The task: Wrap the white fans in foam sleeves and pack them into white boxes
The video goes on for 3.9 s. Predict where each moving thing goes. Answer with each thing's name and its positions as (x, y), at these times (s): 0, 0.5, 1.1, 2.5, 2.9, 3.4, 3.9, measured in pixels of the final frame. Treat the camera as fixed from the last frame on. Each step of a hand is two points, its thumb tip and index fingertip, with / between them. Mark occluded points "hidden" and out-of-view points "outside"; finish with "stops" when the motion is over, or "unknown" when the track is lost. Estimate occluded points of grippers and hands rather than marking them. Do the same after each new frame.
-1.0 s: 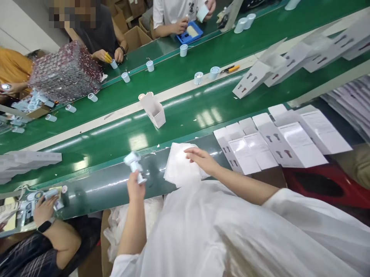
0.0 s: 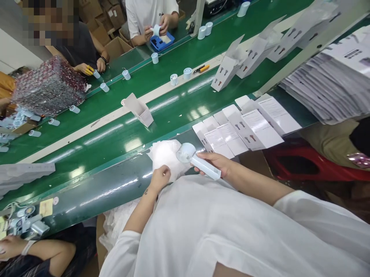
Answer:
white handheld fan: (198, 161) (187, 170) (187, 162) (162, 96) (160, 97) (158, 97) (163, 98)
white product box: (139, 111) (139, 111) (139, 111) (158, 106) (162, 106) (159, 98) (167, 106)
white foam sleeve: (164, 160) (164, 160) (169, 158) (160, 97) (159, 97) (158, 97) (163, 97)
left hand: (169, 173)/(172, 172) (162, 161)/(163, 162) (173, 160)/(176, 160) (154, 97)/(154, 91) (162, 100)/(157, 97) (155, 158)/(153, 157) (159, 170)/(152, 166)
right hand: (194, 156)/(190, 159) (181, 163)/(180, 163) (181, 157)/(185, 155) (159, 98)/(158, 99) (163, 99)/(162, 101) (165, 106)/(166, 103) (171, 155)/(170, 144)

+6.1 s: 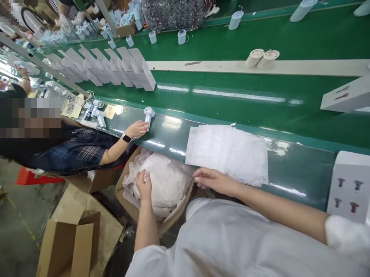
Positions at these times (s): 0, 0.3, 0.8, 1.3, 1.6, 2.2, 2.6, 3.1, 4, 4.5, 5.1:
white handheld fan: (149, 117) (149, 117) (149, 117) (163, 134) (177, 150) (231, 176) (234, 172) (240, 176) (244, 176) (279, 152) (191, 112)
white product box: (145, 71) (145, 71) (145, 71) (145, 71) (145, 71) (145, 71) (145, 71) (145, 71) (145, 71) (145, 71) (173, 72)
white foam sleeve: (145, 175) (184, 170) (152, 166) (166, 175) (162, 154) (191, 150) (196, 145) (210, 147) (232, 170) (266, 151) (190, 113)
left hand: (148, 174)/(150, 171) (187, 192)/(186, 184) (154, 182)/(157, 183) (164, 181)/(167, 183) (169, 156)/(167, 157) (204, 168)/(203, 167) (205, 156)/(204, 154) (214, 155)/(212, 154) (223, 170)/(226, 170) (272, 160)/(250, 155) (179, 109)/(173, 112)
right hand: (194, 176)/(194, 176) (185, 164)/(185, 162) (153, 155)/(154, 143) unknown

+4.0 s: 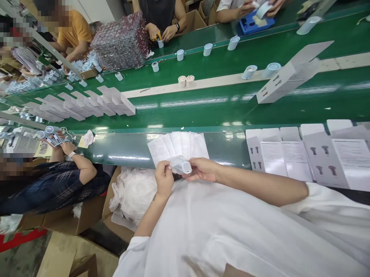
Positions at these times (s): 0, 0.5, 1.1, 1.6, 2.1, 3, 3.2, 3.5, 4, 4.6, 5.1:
white handheld fan: (181, 166) (181, 146) (139, 132) (124, 117) (188, 91) (278, 74) (280, 69) hidden hidden hidden hidden
white product box: (124, 102) (124, 102) (130, 107) (137, 105) (188, 106) (264, 82) (264, 94) stops
white foam sleeve: (177, 165) (181, 147) (141, 132) (125, 117) (187, 91) (278, 74) (280, 69) hidden hidden hidden hidden
left hand: (170, 166)/(171, 166) (177, 152)/(172, 152) (128, 132)/(128, 134) (110, 121)/(113, 122) (185, 96)/(186, 94) (152, 152)/(147, 155) (160, 162)/(151, 162) (162, 158)/(161, 157) (164, 164)/(166, 161) (150, 190)/(146, 192) (143, 162)/(147, 166)
right hand: (184, 163)/(185, 165) (181, 156)/(176, 139) (139, 111)/(133, 107) (141, 107)/(135, 97) (189, 109)/(188, 97) (271, 83)/(282, 67) (281, 75)/(292, 61) (179, 113)/(178, 113) (159, 159)/(157, 156) (172, 158)/(168, 153) (155, 174)/(147, 164)

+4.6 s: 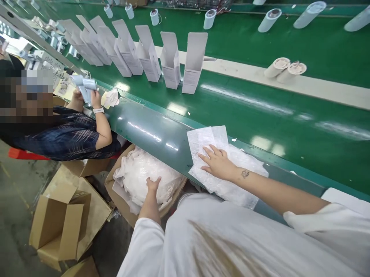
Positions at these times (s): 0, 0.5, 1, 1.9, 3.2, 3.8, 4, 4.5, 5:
white foam sleeve: hidden (175, 171) (207, 161) (206, 148) (212, 133) (212, 133) (212, 133) (212, 133) hidden
white foam sleeve: hidden hidden hidden (149, 173) (306, 209) (254, 191) (244, 177) (215, 161) (220, 145)
left hand: (158, 179)/(152, 178) (171, 163)/(171, 167) (202, 164)/(197, 157) (151, 167)/(150, 168) (223, 160)/(214, 153) (236, 195)/(229, 184) (211, 174)/(204, 173) (195, 148)/(187, 142) (189, 134)/(187, 132)
right hand: (202, 166)/(198, 156) (180, 183)/(172, 164) (204, 166)/(206, 163) (204, 173)/(200, 157) (251, 188)/(246, 176) (229, 169)/(228, 173) (242, 153)/(241, 162) (208, 149)/(211, 136) (222, 134)/(220, 133)

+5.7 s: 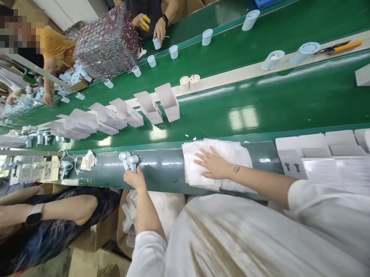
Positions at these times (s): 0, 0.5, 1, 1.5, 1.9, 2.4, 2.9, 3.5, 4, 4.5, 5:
white handheld fan: (134, 163) (162, 162) (224, 175) (222, 185) (229, 187) (232, 184) (232, 183) (238, 188) (230, 178) (244, 186) (227, 73)
white product box: (168, 102) (168, 102) (168, 102) (168, 102) (168, 102) (168, 102) (168, 102) (168, 102) (168, 102) (168, 102) (204, 104)
white foam sleeve: (195, 164) (195, 164) (188, 163) (196, 161) (193, 170) (201, 164) (207, 165) (215, 160) (212, 167) (254, 190) (231, 71)
left hand: (142, 167)/(135, 168) (164, 166)/(167, 170) (187, 179)/(189, 178) (195, 175)/(197, 174) (213, 184)/(218, 183) (212, 179)/(216, 177) (209, 165)/(205, 167) (215, 187)/(226, 188) (223, 178)/(223, 169) (249, 202)/(230, 159) (205, 83)/(206, 75)
right hand: (200, 175)/(193, 163) (187, 159)/(185, 160) (224, 179)/(214, 170) (219, 186)/(210, 176) (224, 184)/(218, 170) (228, 183)/(221, 172) (233, 183)/(217, 171) (235, 181)/(233, 178) (232, 175)/(240, 178) (264, 175)/(266, 179) (225, 83)/(219, 78)

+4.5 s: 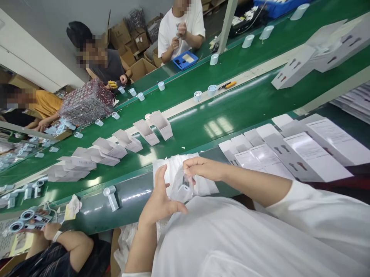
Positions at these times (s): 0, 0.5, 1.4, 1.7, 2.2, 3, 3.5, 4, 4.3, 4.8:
white handheld fan: (184, 187) (160, 120) (171, 119) hidden hidden (207, 107) stops
white handheld fan: (111, 197) (111, 197) (111, 197) (111, 197) (111, 197) (112, 195) (153, 179) (186, 192) (183, 198) (192, 196)
white product box: (162, 125) (171, 126) (175, 122) (174, 120) (175, 122) (206, 109) stops
white foam sleeve: (180, 187) (160, 119) (171, 118) hidden hidden (207, 107) stops
white foam sleeve: hidden hidden hidden hidden hidden (150, 174) (150, 174) (156, 180) (159, 184) (156, 192)
left hand: (187, 198)/(173, 170) (149, 125)/(150, 120) (174, 116)/(173, 110) (171, 119)/(170, 114) (180, 129)/(177, 119) (120, 194)/(115, 198) (152, 185)/(155, 184) (160, 192)/(163, 189) (168, 195)/(170, 194) (175, 200)/(177, 196)
right hand: (184, 176)/(189, 178) (169, 119)/(165, 117) (173, 129)/(171, 121) (177, 127)/(174, 117) (182, 125)/(178, 116) (191, 152)/(191, 151) (156, 176)/(158, 174) (183, 191)/(178, 185) (180, 197)/(172, 186) (184, 193)/(181, 184)

